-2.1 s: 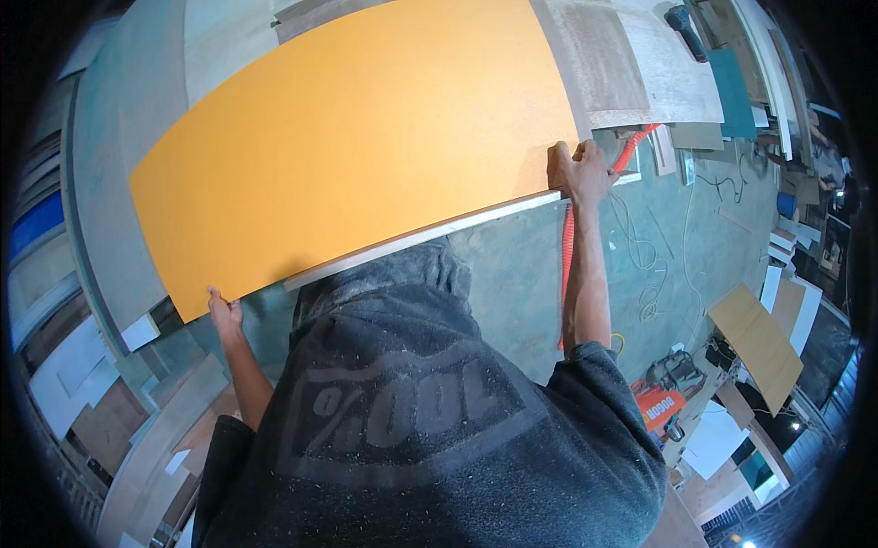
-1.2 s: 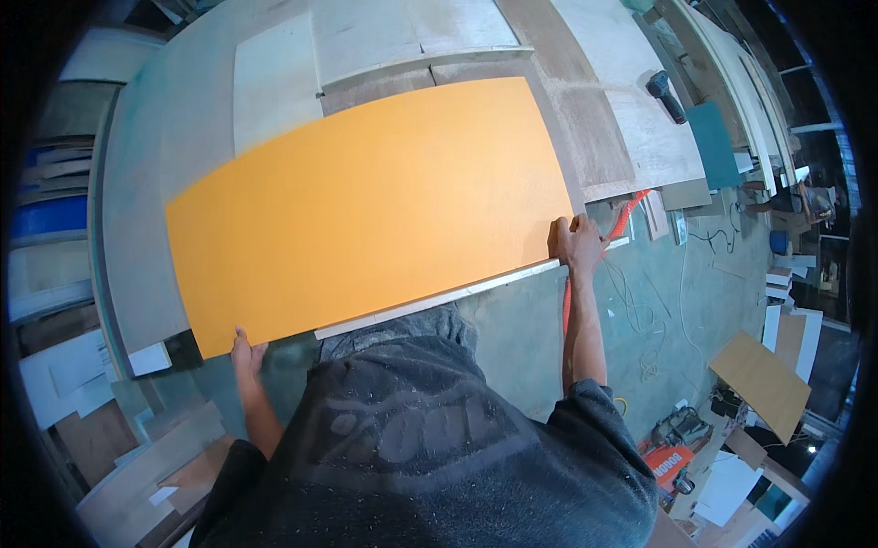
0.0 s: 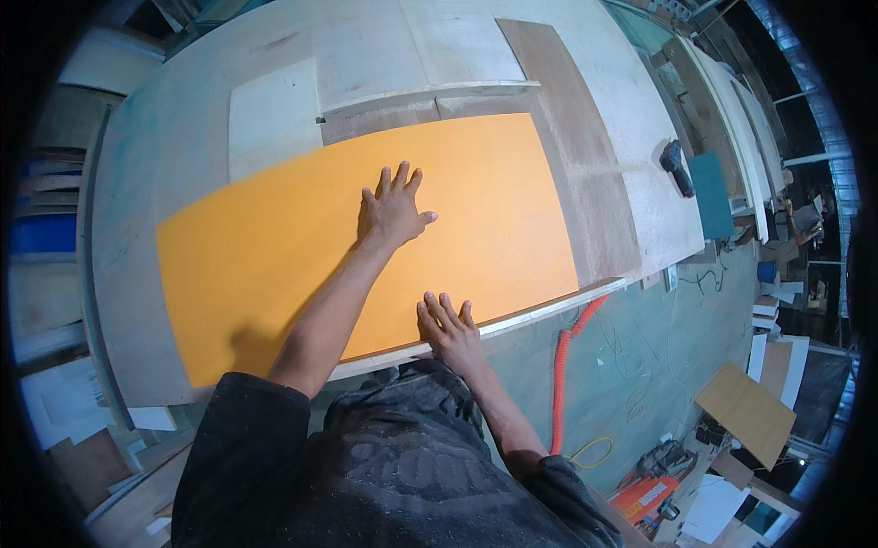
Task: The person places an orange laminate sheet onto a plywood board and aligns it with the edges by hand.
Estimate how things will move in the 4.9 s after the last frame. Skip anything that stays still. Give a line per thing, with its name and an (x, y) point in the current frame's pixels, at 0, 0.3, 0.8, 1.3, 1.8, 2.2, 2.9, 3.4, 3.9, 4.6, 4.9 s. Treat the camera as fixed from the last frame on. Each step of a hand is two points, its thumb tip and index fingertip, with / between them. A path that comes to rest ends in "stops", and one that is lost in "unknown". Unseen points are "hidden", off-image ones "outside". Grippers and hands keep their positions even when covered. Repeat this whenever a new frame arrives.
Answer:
orange laminate sheet: (373, 247) (363, 202) (360, 162) (359, 128) (351, 85) (350, 78) (361, 207) (383, 307) (386, 305) (404, 306) (406, 305)
plywood sled board with wooden rails: (483, 333) (471, 291) (464, 241) (457, 194) (445, 133) (441, 128) (476, 293) (499, 380) (476, 388) stops
left hand: (431, 216)/(415, 170) (418, 176)/(405, 134) unknown
right hand: (428, 335)/(423, 304) (411, 318)/(411, 262) (392, 272)/(400, 214) (381, 227)/(390, 169) (367, 167)/(379, 112) (362, 158)/(375, 110) (419, 321)/(417, 273) (446, 407)/(445, 368) (542, 326)/(553, 324) (560, 316)/(578, 315) (562, 315)/(581, 316)

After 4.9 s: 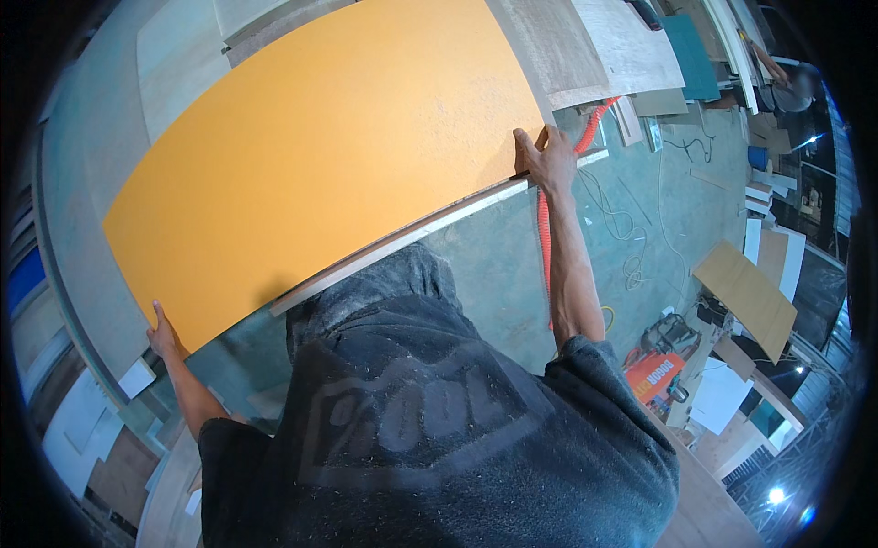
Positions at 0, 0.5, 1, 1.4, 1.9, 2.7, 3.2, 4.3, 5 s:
orange laminate sheet: (329, 155) (326, 148) (330, 150) (322, 152) (326, 149) (320, 154) (317, 152) (341, 144) (306, 149)
left hand: (158, 300)/(151, 329) (161, 300)/(156, 323) (163, 303)/(156, 330) (163, 304)/(155, 329) (160, 301)/(154, 324) (163, 311)/(155, 331) (163, 310)/(155, 325) (302, 49)/(283, 37) (334, 60)/(299, 35)
right hand: (516, 133)/(542, 137) (518, 131)/(544, 138) (520, 131)/(547, 135) (523, 134)/(548, 136) (524, 133)/(548, 136) (521, 128)/(549, 137) (524, 134)/(550, 139) (548, 135)/(548, 141) (358, 239)/(364, 231)

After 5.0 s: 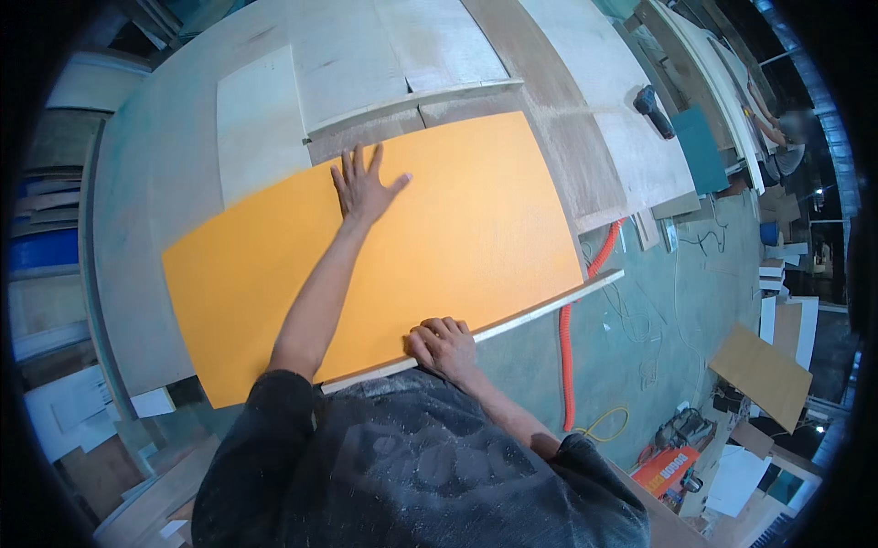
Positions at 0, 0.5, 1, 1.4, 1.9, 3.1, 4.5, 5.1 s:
orange laminate sheet: (377, 253) (366, 235) (348, 188) (341, 153) (335, 112) (330, 81) (390, 248) (385, 242)
plywood sled board with wooden rails: (480, 336) (474, 325) (468, 273) (449, 226) (435, 173) (420, 136) (462, 323) (462, 323)
left hand: (405, 175)/(377, 144) (408, 172)/(384, 140) (394, 126)/(371, 98) (383, 94)/(362, 70) (372, 59)/(353, 39) (360, 40)/(344, 20) (208, 358)/(198, 375) (222, 361)/(230, 358)
right hand: (414, 339)/(420, 333) (408, 315)/(411, 314) (388, 258)/(393, 262) (372, 206)/(379, 215) (355, 150)/(365, 161) (341, 114)/(348, 124) (558, 242)/(578, 240) (553, 235)/(570, 239)

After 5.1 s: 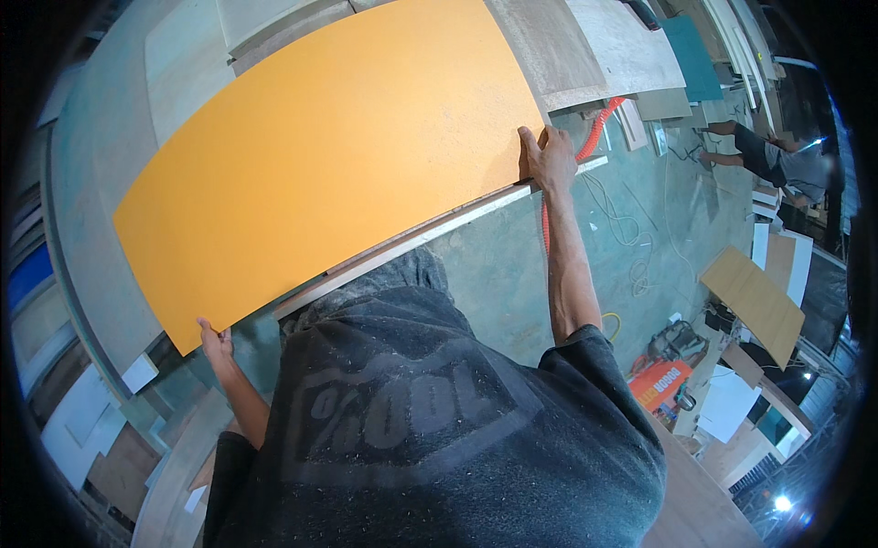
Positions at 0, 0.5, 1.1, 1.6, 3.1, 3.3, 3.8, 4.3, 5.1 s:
orange laminate sheet: (332, 158) (338, 157) (344, 155) (345, 152) (325, 164) (321, 163) (317, 164) (299, 164) (298, 157)
plywood sled board with wooden rails: (428, 233) (428, 233) (428, 233) (428, 233) (428, 233) (428, 233) (428, 233) (453, 232) (457, 242)
left hand: (199, 316)/(206, 311) (204, 317)/(212, 310) (200, 315)/(209, 308) (203, 321)/(213, 316) (204, 324)/(215, 318) (206, 325)/(216, 318) (219, 308)/(206, 326) (353, 121)/(331, 79) (352, 116)/(328, 77)
right hand: (522, 130)/(543, 135) (525, 127)/(548, 134) (527, 127)/(551, 131) (528, 133)/(551, 138) (528, 133)/(549, 133) (530, 134)/(550, 133) (537, 138)/(556, 141) (366, 275)/(366, 199) (375, 245)/(362, 214)

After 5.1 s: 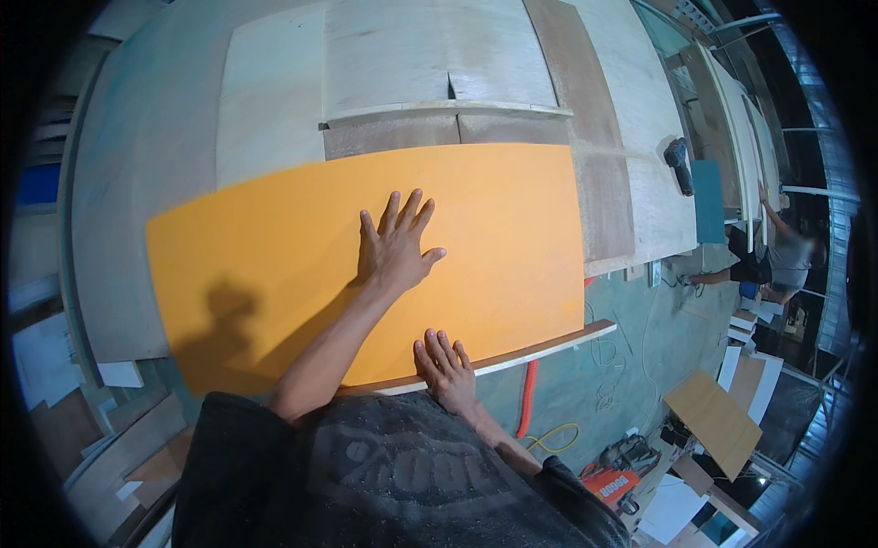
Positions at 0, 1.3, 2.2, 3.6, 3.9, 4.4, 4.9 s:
orange laminate sheet: (376, 269) (386, 258) (385, 268) (426, 431) (428, 437) (430, 435) (434, 420)
plywood sled board with wooden rails: (480, 370) (480, 326) (484, 314) (497, 453) (499, 457) (479, 460) (479, 460)
right hand: (423, 367)/(421, 341) (426, 345)/(421, 313) (414, 359)/(417, 311) (465, 472)/(459, 457) (461, 481)/(462, 462) (568, 421)/(585, 415) (565, 417)/(578, 413)

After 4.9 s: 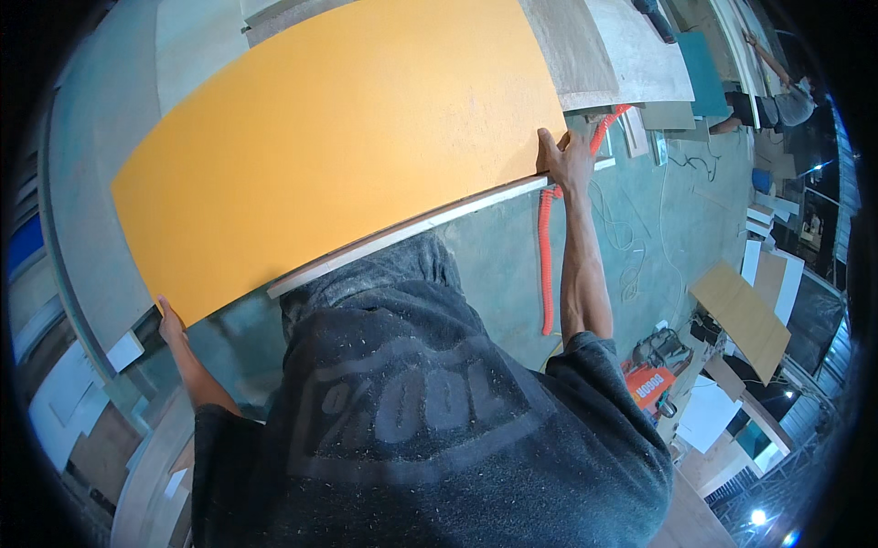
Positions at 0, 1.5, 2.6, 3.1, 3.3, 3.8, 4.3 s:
orange laminate sheet: (340, 141) (365, 136) (336, 136) (328, 140) (329, 141) (316, 147) (311, 133)
plywood sled board with wooden rails: (431, 222) (431, 222) (431, 222) (431, 222) (431, 222) (431, 222) (454, 218)
left hand: (159, 292)/(176, 308) (155, 292)/(173, 297) (156, 299)/(173, 308) (160, 300)/(173, 313) (162, 300)/(177, 310) (168, 302)/(172, 317) (377, 115)/(348, 77)
right hand: (540, 133)/(562, 142) (537, 123)/(564, 126) (542, 130)/(565, 136) (559, 115)/(562, 119) (558, 113)/(561, 119) (559, 121)/(570, 126) (387, 252)/(384, 202)

